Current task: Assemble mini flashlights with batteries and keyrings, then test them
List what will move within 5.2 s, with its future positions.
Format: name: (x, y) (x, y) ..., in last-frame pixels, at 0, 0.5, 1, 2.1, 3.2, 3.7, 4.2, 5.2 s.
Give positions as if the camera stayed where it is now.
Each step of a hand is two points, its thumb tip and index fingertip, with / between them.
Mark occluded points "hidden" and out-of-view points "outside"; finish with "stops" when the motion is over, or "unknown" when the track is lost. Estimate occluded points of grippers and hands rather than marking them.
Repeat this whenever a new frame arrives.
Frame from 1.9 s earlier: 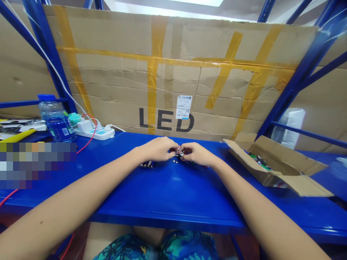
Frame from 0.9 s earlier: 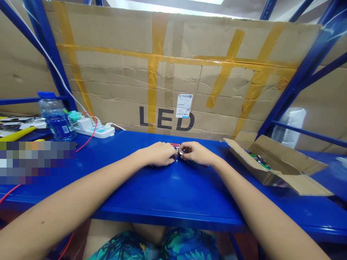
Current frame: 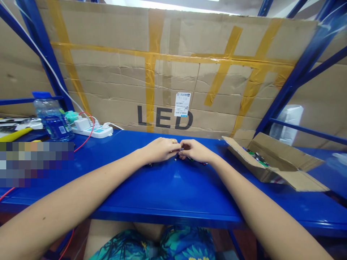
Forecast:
green mini flashlight: (181, 149) (181, 150) (180, 151) (164, 132) (172, 142) (175, 143) (177, 144) (180, 143)
small flashlight end cap: hidden hidden hidden (162, 152) (178, 142) (179, 143) (181, 144) (184, 144)
left hand: (178, 151)/(179, 152) (174, 160)/(174, 162) (179, 148)/(179, 148) (165, 126)/(165, 125) (177, 144)/(175, 145) (175, 142)/(177, 144) (178, 144)/(181, 146) (181, 144)/(181, 147)
right hand: (180, 153)/(179, 152) (181, 153)/(180, 151) (180, 154)/(179, 152) (165, 147)/(164, 146) (178, 141)/(179, 143) (178, 143)/(183, 151) (179, 144)/(182, 150) (183, 144)/(186, 149)

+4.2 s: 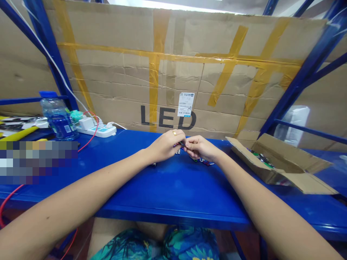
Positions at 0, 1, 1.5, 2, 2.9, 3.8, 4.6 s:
right hand: (184, 144)/(186, 150) (187, 145)/(191, 149) (185, 149)/(190, 154) (186, 148)/(193, 153) (187, 147)/(191, 150) (183, 144)/(188, 149) (189, 159)/(190, 161)

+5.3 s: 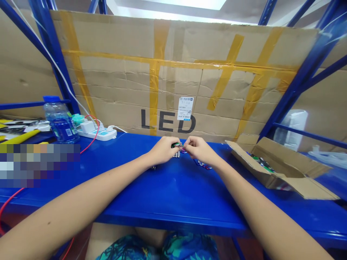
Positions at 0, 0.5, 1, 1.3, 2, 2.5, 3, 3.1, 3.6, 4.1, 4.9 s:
green carabiner keyring: (185, 147) (185, 145) (186, 144) (186, 143) (191, 151) hidden hidden hidden hidden hidden hidden
left hand: (180, 147)/(179, 150) (180, 146)/(181, 145) (178, 145)/(178, 146) (177, 145)/(177, 141) (183, 146)/(183, 144) (161, 119)/(173, 130) (162, 120)/(176, 132) (163, 120)/(176, 132) (165, 121)/(178, 134) stops

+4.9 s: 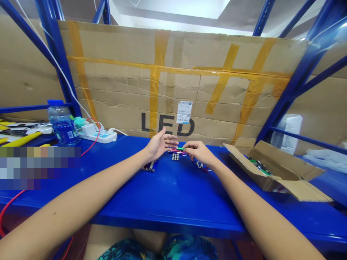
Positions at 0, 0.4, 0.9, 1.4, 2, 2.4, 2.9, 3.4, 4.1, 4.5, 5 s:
green mini flashlight: (181, 149) (182, 148) (180, 150) (180, 149) (180, 149) (179, 146) (175, 140) (175, 146) stops
green carabiner keyring: hidden hidden hidden hidden hidden hidden (184, 143) (184, 149) stops
left hand: (166, 126)/(177, 138) (166, 126)/(177, 139) (166, 126)/(177, 138) (166, 126)/(178, 139) (167, 126)/(178, 139) (179, 147)/(180, 146) (172, 139)/(173, 140) (171, 144)/(172, 145) (169, 145)/(171, 148) (168, 144)/(170, 145) (156, 154)/(157, 157)
right hand: (185, 151)/(182, 152) (184, 149)/(184, 151) (184, 150)/(183, 152) (184, 149)/(183, 151) (184, 149)/(184, 152) (183, 148)/(180, 148) (184, 141)/(180, 141) (185, 145)/(179, 146) (183, 146)/(177, 148) (184, 144)/(178, 144) (162, 165)/(153, 164)

